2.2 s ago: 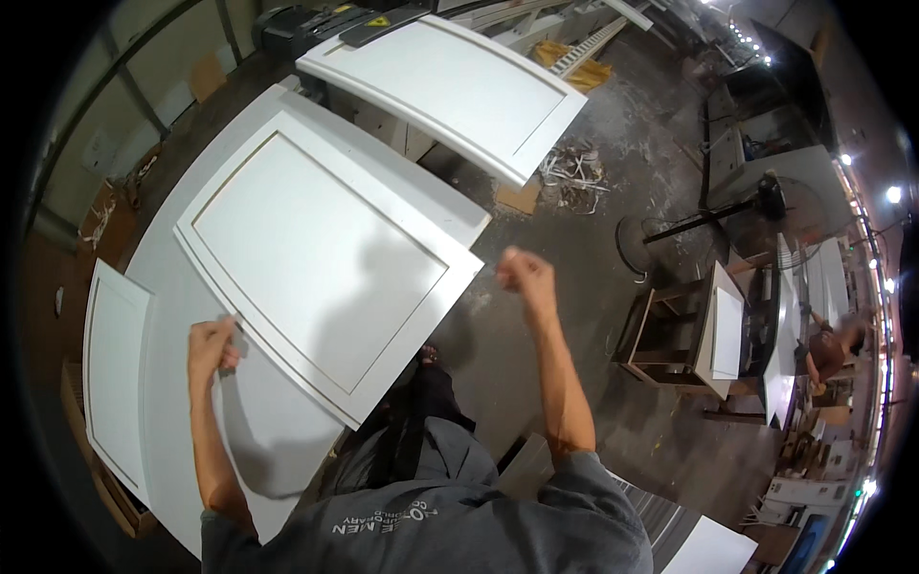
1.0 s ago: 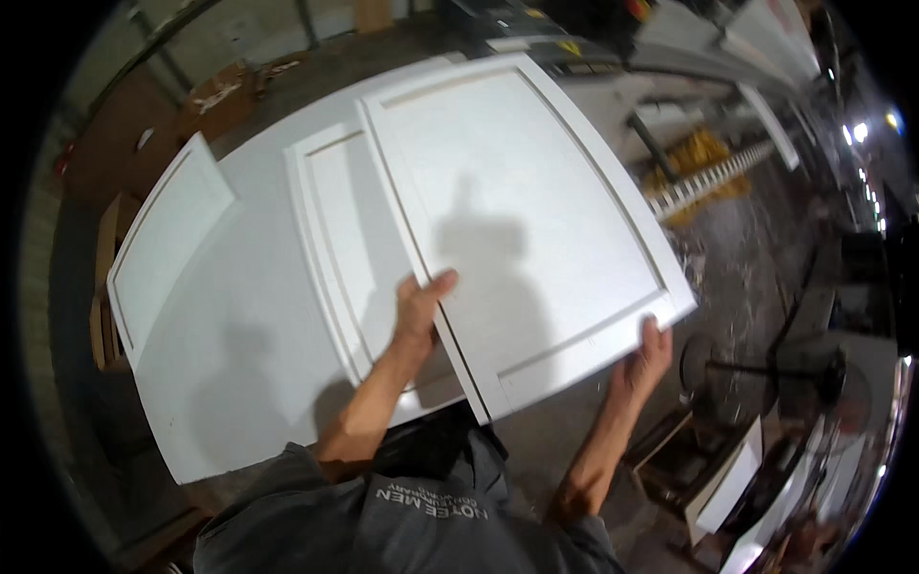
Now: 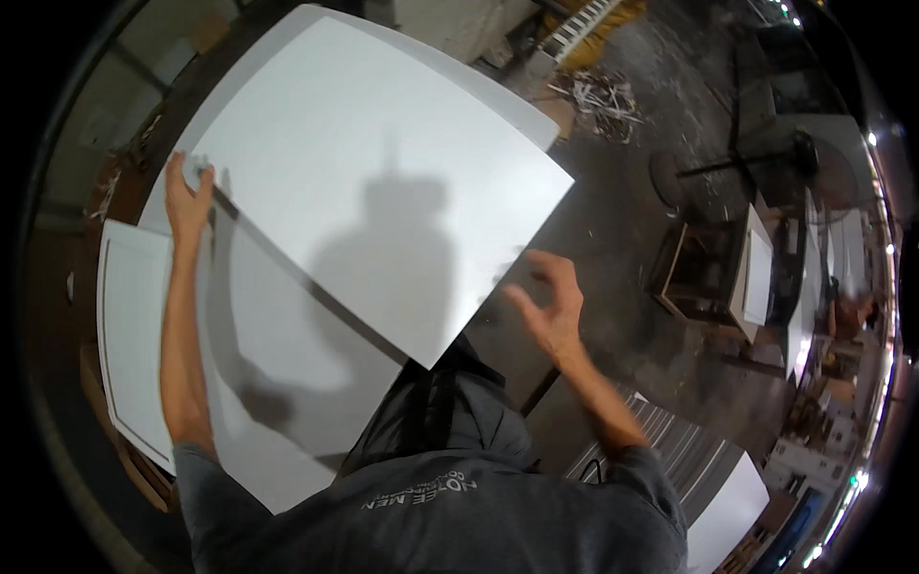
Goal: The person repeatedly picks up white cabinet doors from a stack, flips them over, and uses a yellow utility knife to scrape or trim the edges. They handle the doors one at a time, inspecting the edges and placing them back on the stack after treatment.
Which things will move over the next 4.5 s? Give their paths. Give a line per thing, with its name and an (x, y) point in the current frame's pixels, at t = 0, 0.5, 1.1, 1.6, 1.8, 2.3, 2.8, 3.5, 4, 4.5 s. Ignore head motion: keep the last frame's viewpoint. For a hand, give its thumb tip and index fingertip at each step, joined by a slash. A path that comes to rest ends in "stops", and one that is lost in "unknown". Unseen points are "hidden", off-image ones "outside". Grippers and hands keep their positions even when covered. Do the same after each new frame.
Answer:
white cabinet door: hidden hidden (563, 158) (519, 129) (495, 55) (449, 135) (518, 209) (596, 531) hidden hidden
white cabinet door: (373, 179) (390, 173) (400, 231) (399, 207) (431, 180) (429, 193) (495, 315) outside outside outside
left hand: (210, 167)/(185, 152) (228, 120)/(213, 131) (226, 244)/(220, 271) (210, 203)/(204, 187) (153, 239)/(147, 209) (176, 240)/(181, 214) (185, 236)/(192, 197) (386, 466)/(400, 429) (504, 548)/(486, 523) (560, 558)/(543, 539)
right hand: (510, 294)/(528, 257) (542, 238)/(522, 247) (572, 262)/(557, 266) (590, 269)/(565, 270) (643, 262)/(620, 261) (626, 244)/(606, 219) (619, 430)/(614, 374) outside outside outside

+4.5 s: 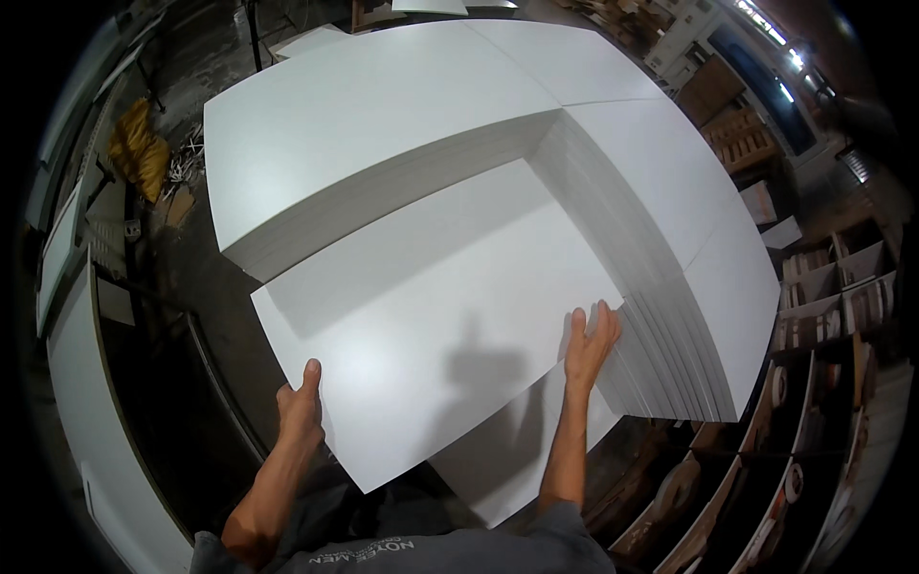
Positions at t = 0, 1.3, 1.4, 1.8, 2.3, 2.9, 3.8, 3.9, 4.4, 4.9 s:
white cabinet door: (62, 230) (62, 230) (62, 230) (59, 261) (63, 267) (127, 319) (98, 341) (99, 339) (88, 328) (90, 332)
left hand: (316, 363)/(313, 371) (85, 335)/(90, 331) (76, 328)/(81, 325) (54, 313)/(61, 309) (56, 314)/(61, 315) (91, 355)/(96, 357) (70, 387)/(76, 394) (75, 396)/(82, 404) (74, 412)/(83, 420) (79, 428)/(86, 435)
right hand: (576, 312)/(602, 303) (85, 259)/(96, 259) (77, 241)/(90, 238) (82, 198)/(86, 201) (87, 187)/(89, 195) (117, 200)/(128, 207) (133, 214)/(145, 224) (134, 213)/(146, 224) (124, 223)/(132, 234) (117, 238)/(122, 248)

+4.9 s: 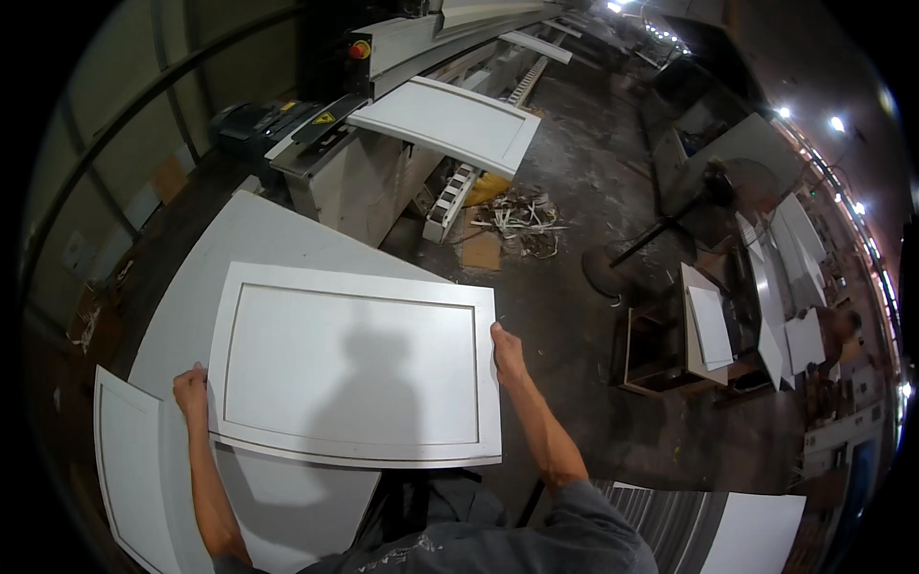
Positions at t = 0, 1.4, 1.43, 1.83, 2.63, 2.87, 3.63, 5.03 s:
white cabinet door: (356, 366) (439, 349) stops
white cabinet door: (448, 123) (380, 234) (378, 240) (357, 328) (348, 370) (360, 390) hidden (358, 379)
yellow utility knife: hidden hidden hidden hidden (373, 537) (373, 537) (373, 537) outside
left hand: (200, 365)/(202, 378) (291, 266)/(294, 265) (289, 274)/(292, 273) (280, 376)/(280, 372) (313, 553)/(320, 549) outside (445, 570)/(444, 570) outside
right hand: (493, 326)/(481, 333) (484, 257)/(481, 252) (484, 262)/(480, 256) (482, 339)/(481, 324) (510, 390)/(504, 376) (516, 405)/(515, 396) (387, 525)/(378, 531) (504, 369)/(511, 356)

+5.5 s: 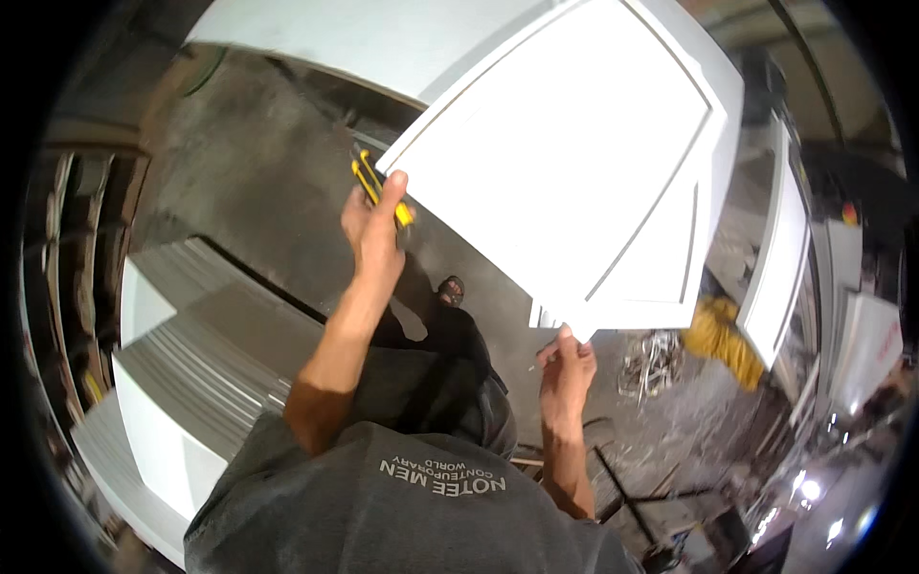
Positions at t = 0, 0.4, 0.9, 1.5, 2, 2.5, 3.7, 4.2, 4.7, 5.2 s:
white cabinet door: (560, 151) (573, 156) (576, 147) (569, 129) (557, 125) (557, 124) (564, 119) (566, 118) (563, 111) (534, 102)
yellow utility knife: (379, 189) (327, 188) (499, 317) (492, 293) (454, 250) (405, 174) (351, 130) (378, 169) (394, 176) (372, 79)
left hand: (400, 175)/(393, 184) (360, 188)/(316, 162) (536, 380)/(526, 342) (539, 348)/(519, 314) (500, 302)/(478, 265) (428, 215)/(405, 177) (349, 147)/(354, 106) (370, 201)/(375, 157) (394, 205)/(412, 163) (511, 376)/(518, 349)
right hand: (563, 332)/(564, 339) (580, 262)/(592, 218) (548, 247)/(540, 220) (548, 247)/(535, 225) (550, 251)/(537, 230) (550, 249)/(538, 232) (566, 248)/(549, 233) (566, 247)/(548, 230) (564, 247)/(549, 231) (558, 251)/(546, 232)

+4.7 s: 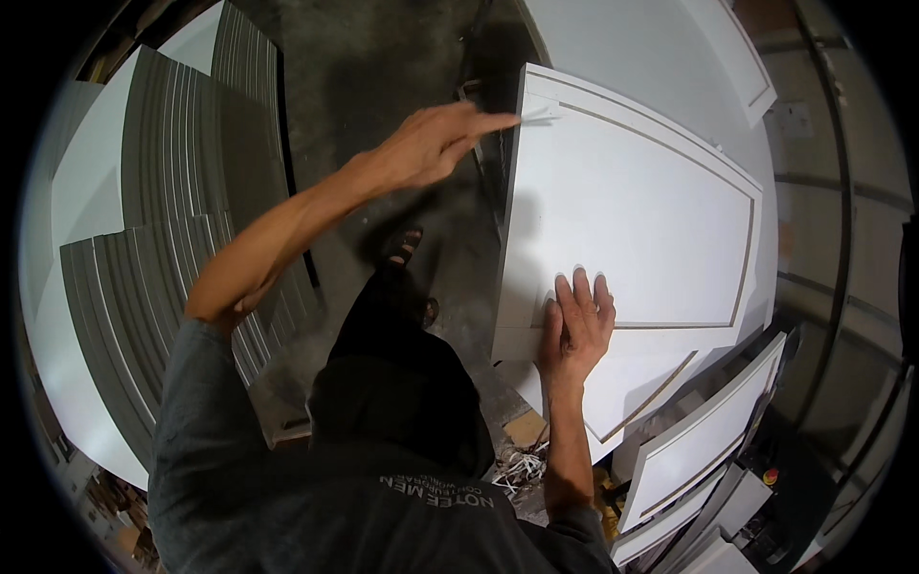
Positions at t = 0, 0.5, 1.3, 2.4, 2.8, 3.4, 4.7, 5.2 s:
white cabinet door: (629, 222) (613, 195) (568, 198) (568, 198) (568, 198) (463, 419) (269, 389) hidden
white cabinet door: (704, 430) (704, 430) (695, 344) (718, 212) (697, 227) (654, 217) (177, 79) (91, 112)
yellow utility knife: (495, 125) (554, 47) outside outside stops
left hand: (472, 144)/(521, 128) (422, 368)/(449, 350) (644, 28)/(657, 22) (523, 57)/(518, 80) (753, 149)/(768, 154) (718, 110)/(713, 113) (688, 103)/(698, 145) (206, 55)/(249, 77)
right hand: (557, 307)/(561, 282) (551, 304)/(558, 279) (615, 440)/(606, 433) (554, 310)/(634, 287) (421, 237)/(459, 256) (474, 287)/(455, 298) unknown

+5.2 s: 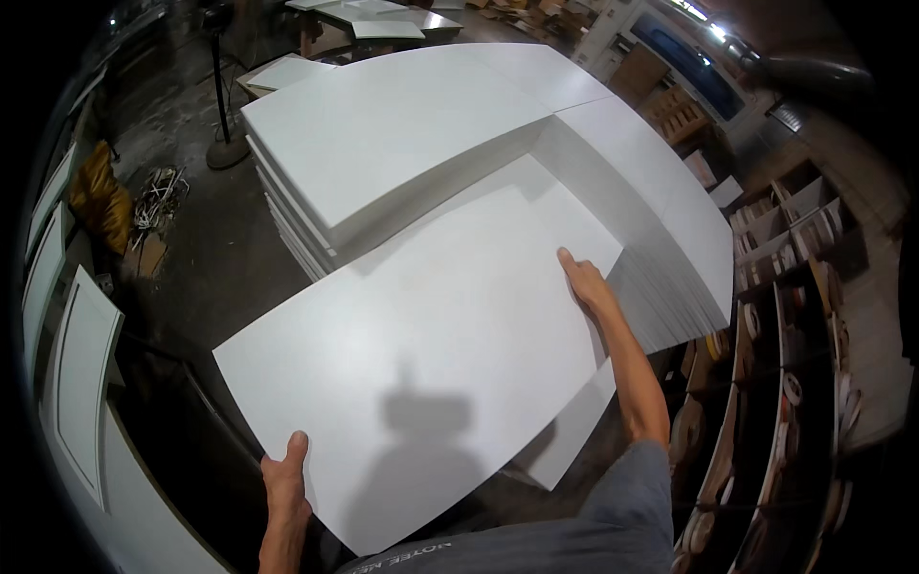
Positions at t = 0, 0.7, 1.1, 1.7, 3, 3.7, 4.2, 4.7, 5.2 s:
white cabinet door: (438, 352) (504, 269) (430, 245) hidden hidden hidden hidden hidden hidden
white cabinet door: (43, 280) (43, 280) (43, 280) (43, 280) (43, 280) (43, 280) (87, 480) hidden (51, 378)
white cabinet door: (50, 194) (50, 194) (50, 194) (50, 194) (55, 245) (91, 369) (90, 377) (60, 387) (70, 410)
left hand: (301, 436)/(289, 430) (428, 323)/(415, 330) (236, 397)/(231, 384) (83, 421)/(84, 419) (44, 344)/(54, 343) unknown
right hand: (562, 252)/(569, 277) (608, 273)/(594, 278) (363, 362)/(374, 325) (80, 270)/(92, 266) unknown

